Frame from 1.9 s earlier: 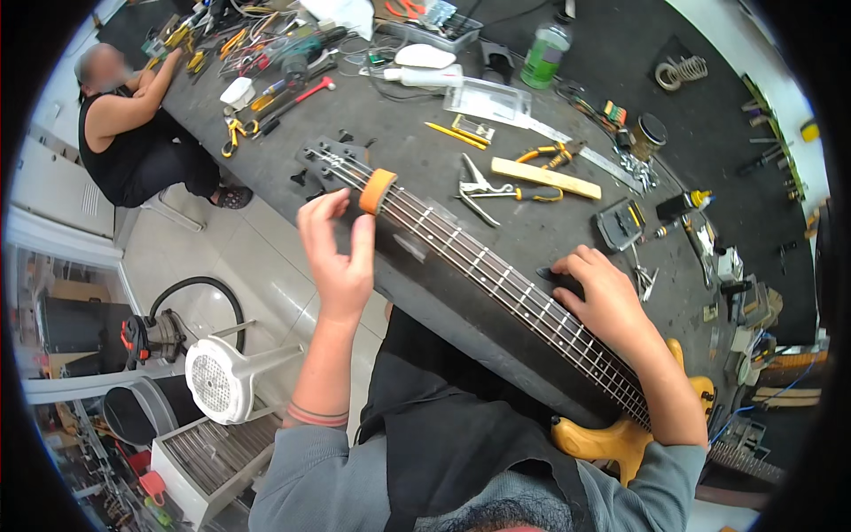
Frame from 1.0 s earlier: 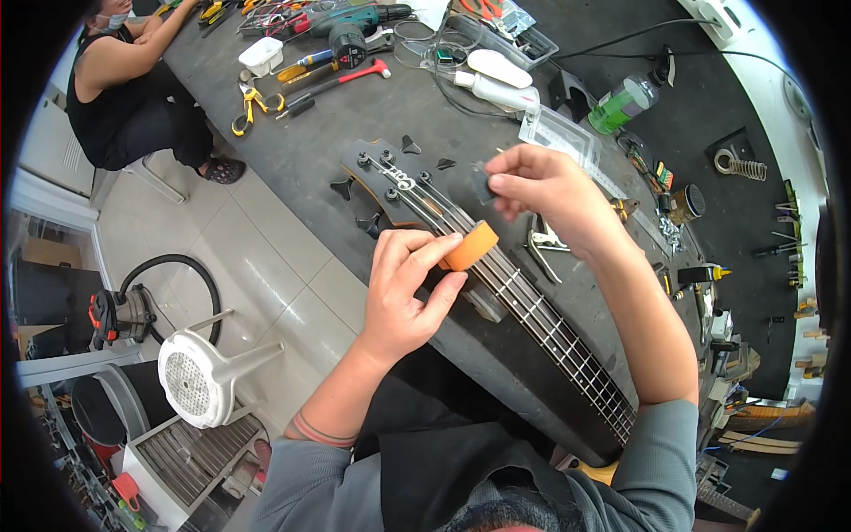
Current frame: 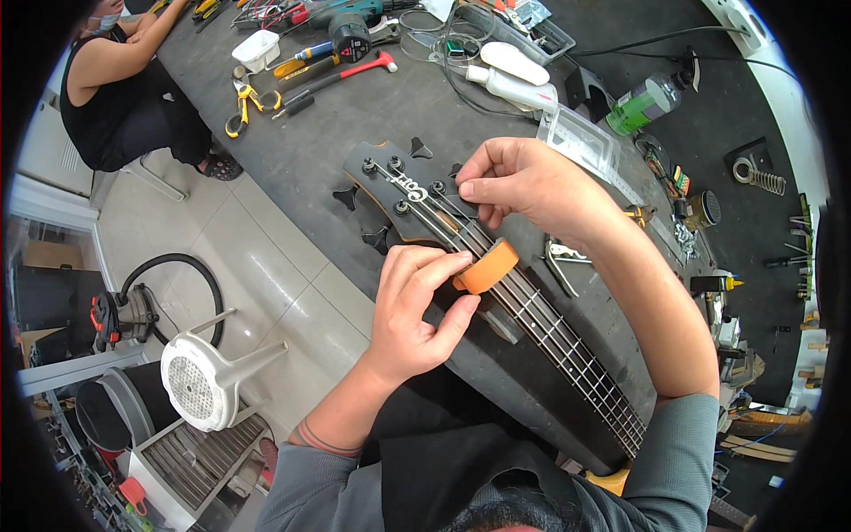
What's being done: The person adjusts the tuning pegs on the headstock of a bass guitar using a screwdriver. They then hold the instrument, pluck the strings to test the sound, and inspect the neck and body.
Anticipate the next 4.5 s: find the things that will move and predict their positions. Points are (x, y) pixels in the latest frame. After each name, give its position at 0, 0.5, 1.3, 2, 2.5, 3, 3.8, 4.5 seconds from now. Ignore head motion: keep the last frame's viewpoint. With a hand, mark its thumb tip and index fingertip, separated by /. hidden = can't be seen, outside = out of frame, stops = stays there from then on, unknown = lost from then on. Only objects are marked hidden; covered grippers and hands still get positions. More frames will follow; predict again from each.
small black truss rod cover: (460, 205) (460, 226) (453, 230) (446, 235) (441, 235) (438, 237) (435, 232) (442, 239)
left hand: (470, 297)/(466, 256) (411, 257)/(408, 235) (408, 222)/(410, 201) (406, 236)/(414, 196) (407, 234)/(418, 196) (402, 232)/(413, 206) (401, 237)/(411, 221) (399, 239)/(413, 227)
right hand: (462, 188)/(464, 189) (459, 194)/(465, 194) (465, 238)/(468, 209) (463, 264)/(455, 205) (460, 271)/(451, 205) (464, 278)/(452, 211) (462, 301)/(456, 234) (460, 315)/(453, 243)

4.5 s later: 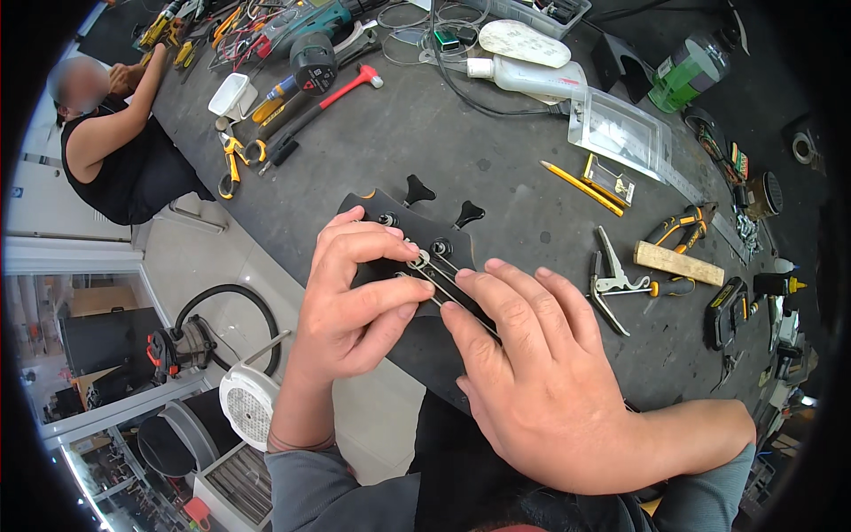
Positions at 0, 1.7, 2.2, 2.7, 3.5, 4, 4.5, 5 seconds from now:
small black truss rod cover: (459, 295) (475, 302) hidden hidden hidden hidden hidden hidden
yellow and black screwdriver: (665, 286) (665, 286) (665, 286) (665, 286) (682, 262) (705, 506) hidden hidden
left hand: (408, 303)/(421, 290) (406, 286)/(414, 261) (382, 283)/(384, 251) (649, 287)/(651, 271) (654, 268)/(649, 242) (691, 489)/(727, 435) unknown
right hand: (483, 383)/(464, 313) (590, 419)/(585, 380) (729, 390)/(734, 376) (662, 325)/(664, 316) (651, 302)/(657, 295) (703, 351)/(709, 337) outside outside

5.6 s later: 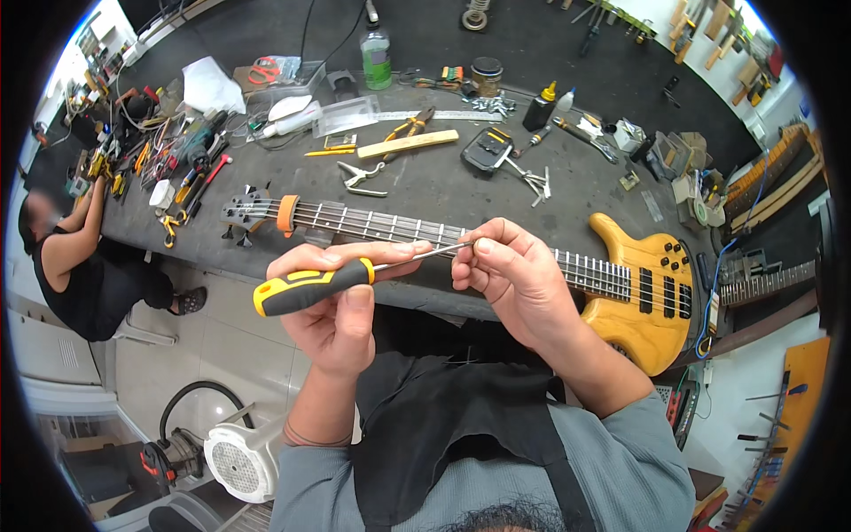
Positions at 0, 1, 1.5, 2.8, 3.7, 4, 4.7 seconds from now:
yellow and black screwdriver: (340, 278) (193, 161) (196, 165) (197, 172) stops
left hand: (353, 279)/(322, 244) (212, 165)/(202, 154) (216, 172)/(208, 164) (208, 184)/(221, 169) (207, 175)/(218, 161) (206, 177)/(219, 166) (234, 188)/(239, 187)
right hand: (483, 242)/(469, 240) (259, 197)/(255, 198) (268, 196)/(258, 204) (205, 163)/(191, 153) (202, 149)/(202, 148) (204, 155)/(197, 153) (198, 160)/(193, 156)

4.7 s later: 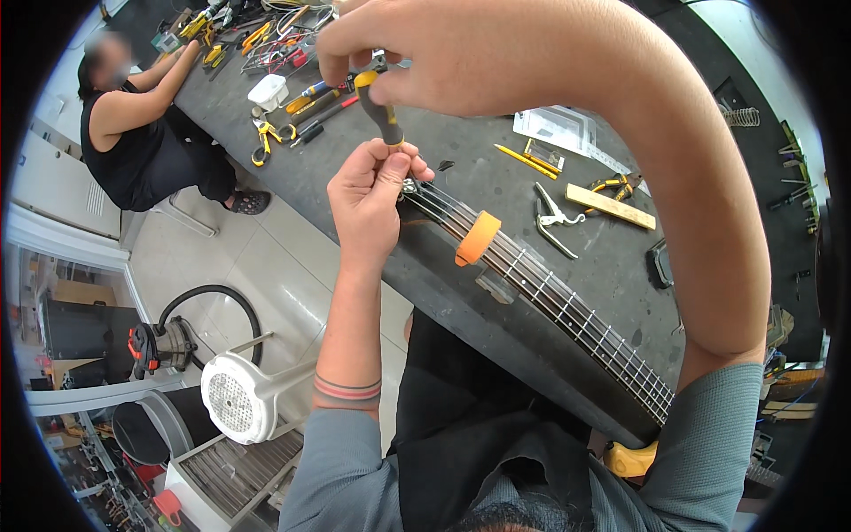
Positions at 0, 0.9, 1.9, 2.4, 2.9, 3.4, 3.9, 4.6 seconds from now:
bass guitar with natural wood body: (601, 340) (601, 340) (601, 340) (601, 340) (601, 340) (601, 340) (601, 340) (611, 316)
yellow and black screwdriver: (384, 120) (398, 133) (379, 124) (647, 179) (783, 263) (795, 208) (792, 224) (792, 224)
left hand: (401, 153)/(408, 153) (411, 156)/(408, 154) (396, 154)/(397, 156) (372, 153)/(378, 145) (528, 303)/(543, 284) (566, 362)/(588, 352) (567, 353)/(600, 336) (562, 346)/(608, 325)
right hand: (394, 103)/(376, 84) (422, 99)/(404, 88) (373, 116)/(390, 96) (378, 95)/(405, 79) (757, 263)/(753, 256) (782, 201)/(783, 210) (751, 386)/(745, 385) (705, 452)/(700, 448)

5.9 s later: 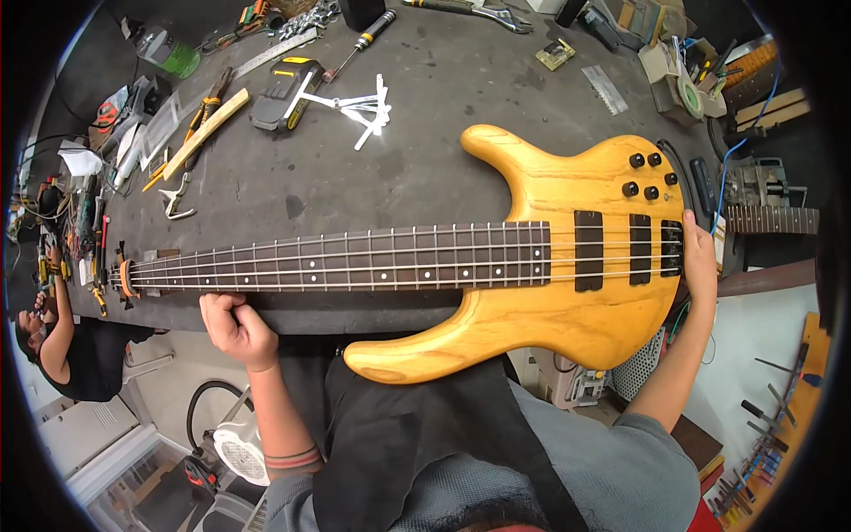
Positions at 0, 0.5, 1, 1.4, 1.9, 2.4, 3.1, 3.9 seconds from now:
bass guitar with natural wood body: (383, 259) (388, 270) (376, 173) (359, 204) (366, 313) (335, 338) (304, 337) (310, 341)
left hand: (235, 306)/(238, 301) (236, 299)/(237, 287) (243, 266)/(242, 216) (142, 397)/(144, 342) (259, 430)/(258, 405) (219, 444)/(225, 416) (106, 378)/(105, 353) (94, 377)/(95, 351)
right hand: (689, 209)/(674, 234) (682, 188)/(672, 237) (686, 211)/(676, 228) (706, 336)/(694, 327) (626, 378)/(625, 364) (530, 380)/(531, 366) (492, 411)/(494, 381) (499, 410)/(501, 382)

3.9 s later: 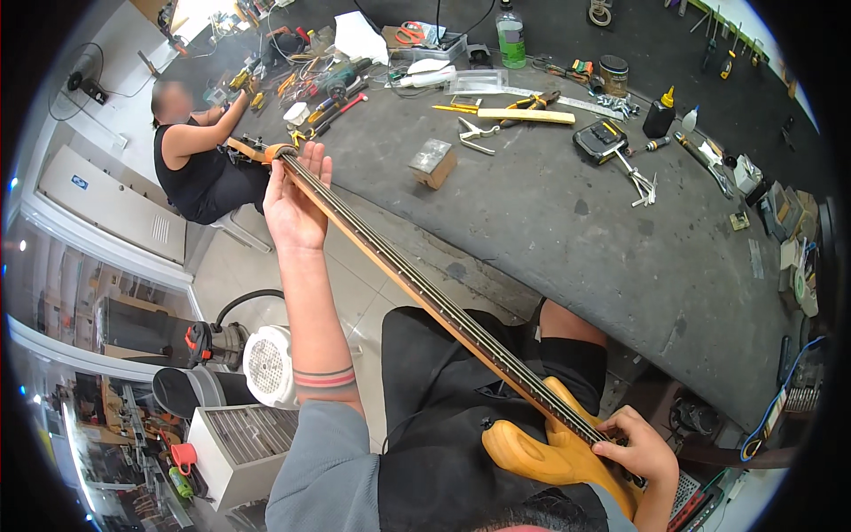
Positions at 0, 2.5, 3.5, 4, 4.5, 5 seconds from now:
bass guitar with natural wood body: (459, 321) (480, 338) (496, 358) (486, 357) (474, 355) (478, 356)
left hand: (273, 163)/(298, 151) (282, 159)/(281, 152) (277, 148)/(284, 146) (268, 162)/(275, 139) (250, 146)/(264, 137) (247, 149)/(263, 138)

